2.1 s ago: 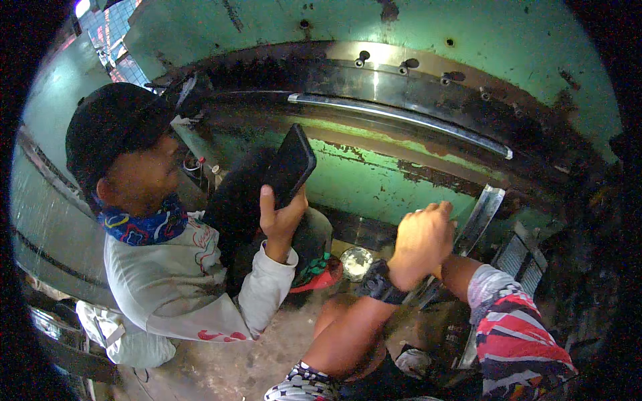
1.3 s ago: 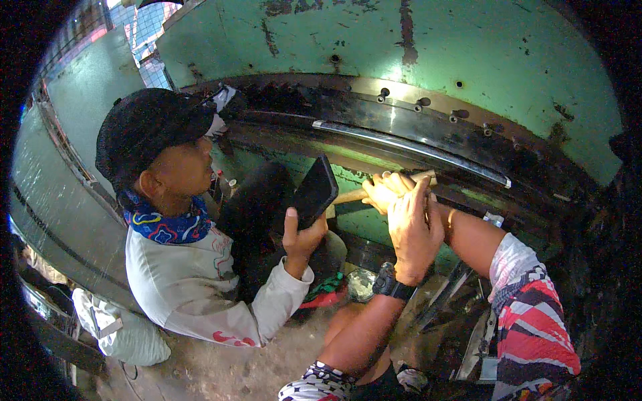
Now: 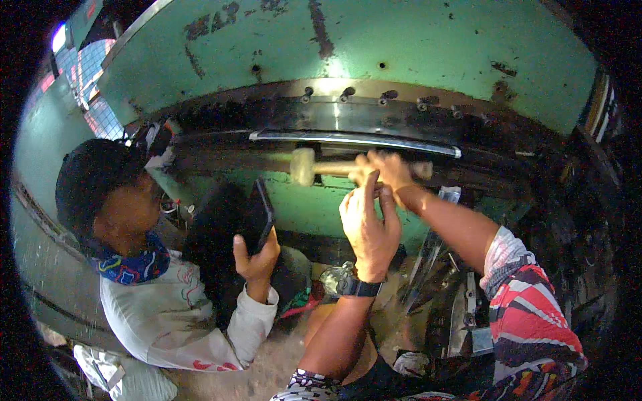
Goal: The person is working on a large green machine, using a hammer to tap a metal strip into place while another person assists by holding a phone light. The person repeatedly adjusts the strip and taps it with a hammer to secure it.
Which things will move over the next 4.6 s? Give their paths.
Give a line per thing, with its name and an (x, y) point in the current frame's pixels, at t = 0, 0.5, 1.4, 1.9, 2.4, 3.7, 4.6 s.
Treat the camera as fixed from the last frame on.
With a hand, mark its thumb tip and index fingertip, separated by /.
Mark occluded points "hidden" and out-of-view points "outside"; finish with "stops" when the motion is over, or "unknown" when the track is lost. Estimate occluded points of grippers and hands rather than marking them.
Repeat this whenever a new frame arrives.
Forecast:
wooden mallet: (343, 168) (379, 206) (377, 264) (357, 229) (340, 201) stops
narrow bent metal strip: (356, 139) (356, 139) (356, 139) (356, 139) (356, 139) (359, 145) (395, 147)
left hand: (385, 193)/(374, 170) (369, 190)/(358, 171) (359, 169)/(352, 159) (371, 179)/(364, 167) (365, 156)/(351, 155) (374, 143)/(364, 148) (403, 136)/(401, 142)
right hand: (357, 185)/(364, 175) (405, 211)/(411, 196) (396, 281)/(396, 281) (349, 256)/(344, 249) (455, 316)/(476, 286) (454, 316)/(475, 285) (466, 306)/(486, 269)

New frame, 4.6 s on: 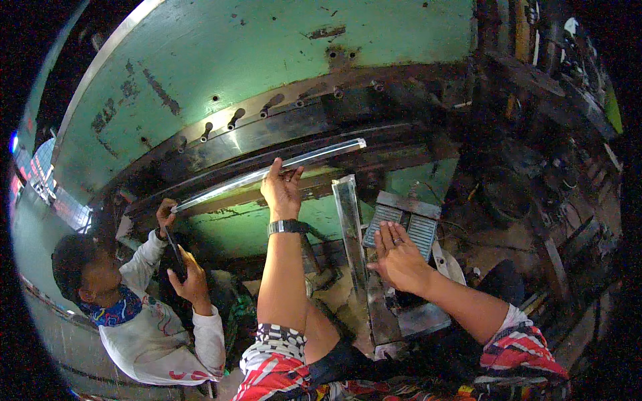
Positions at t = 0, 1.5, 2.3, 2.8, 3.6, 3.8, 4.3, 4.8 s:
narrow bent metal strip: (269, 172) (273, 175) (282, 194) (288, 192) (286, 197) (287, 197) (296, 197) (310, 198)
wide metal channel: (351, 236) (351, 236) (324, 195) (323, 194) (316, 169) (318, 138) (369, 117) (364, 112)
left hand: (276, 160)/(278, 163) (284, 188)/(274, 169) (299, 201)/(280, 187) (306, 199)/(285, 185) (304, 200)/(283, 189) (304, 200)/(285, 186) (313, 196)/(298, 185) (326, 196)/(318, 183)
right hand: (371, 267)/(380, 234) (280, 197)/(275, 180) (325, 154)/(323, 145) (319, 164)/(317, 151) (303, 139)/(306, 135) (312, 88)/(311, 87) (348, 11)/(335, 17) (336, 14)/(326, 18)

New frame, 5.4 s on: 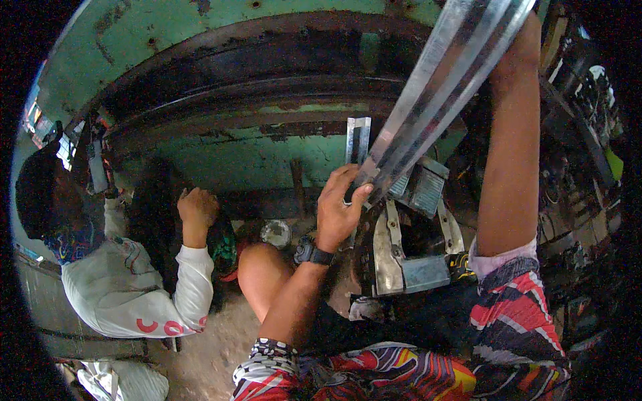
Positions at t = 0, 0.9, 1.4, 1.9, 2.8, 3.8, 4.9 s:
narrow bent metal strip: (349, 192) (295, 169) (274, 180) (274, 178) (276, 175) (305, 160) (319, 167)
wide metal channel: (441, 90) (403, 109) (378, 133) (336, 176) (327, 174) (390, 111) (335, 81)
left hand: (368, 187)/(357, 172) (309, 160)/(293, 147) (284, 166)/(265, 155) (286, 163)/(269, 153) (289, 163)/(267, 151) (331, 155)/(290, 135) (350, 179)/(322, 149)
right hand: outside (413, 103)/(403, 94) (341, 180)/(339, 177) (314, 206)/(313, 203) (342, 140)/(334, 128) (389, 101)/(386, 96) (343, 20)/(314, 54)

